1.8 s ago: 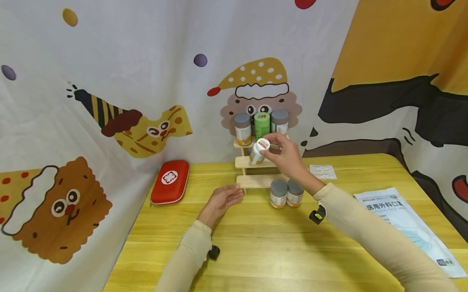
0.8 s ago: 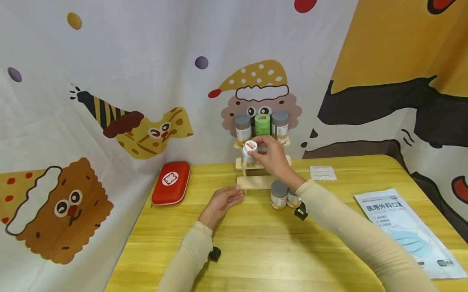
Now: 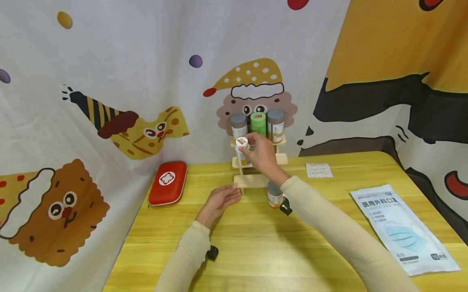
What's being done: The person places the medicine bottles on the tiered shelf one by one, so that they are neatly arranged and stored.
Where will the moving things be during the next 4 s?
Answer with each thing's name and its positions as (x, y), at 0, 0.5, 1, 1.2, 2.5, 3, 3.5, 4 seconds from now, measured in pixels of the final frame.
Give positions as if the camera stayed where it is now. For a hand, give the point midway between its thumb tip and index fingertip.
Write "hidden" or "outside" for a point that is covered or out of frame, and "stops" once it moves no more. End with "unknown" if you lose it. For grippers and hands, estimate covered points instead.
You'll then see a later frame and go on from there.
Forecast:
right hand: (243, 143) (243, 142) (242, 142) (243, 143) (271, 164) (286, 177) (289, 182) (290, 182)

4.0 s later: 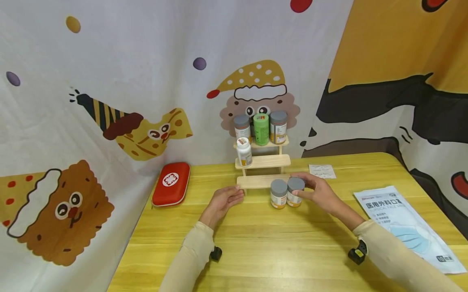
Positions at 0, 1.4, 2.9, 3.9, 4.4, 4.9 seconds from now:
gray-capped medicine bottle: (295, 191) (295, 169) (264, 150) stops
right hand: (293, 183) (293, 161) (265, 143) stops

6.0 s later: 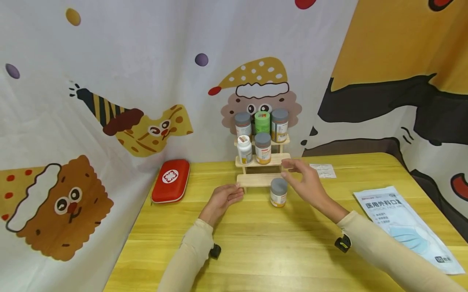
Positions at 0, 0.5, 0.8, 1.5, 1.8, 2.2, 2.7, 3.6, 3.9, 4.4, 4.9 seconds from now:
gray-capped medicine bottle: (279, 192) (279, 192) (278, 192) (278, 192) (278, 193) (280, 189) (282, 186) (287, 166) (286, 159) (285, 153) (283, 151)
right hand: (284, 168) (282, 181) (280, 184) (280, 185) (281, 185) (281, 184) (283, 181) (291, 162) (291, 156) (289, 150) (286, 146)

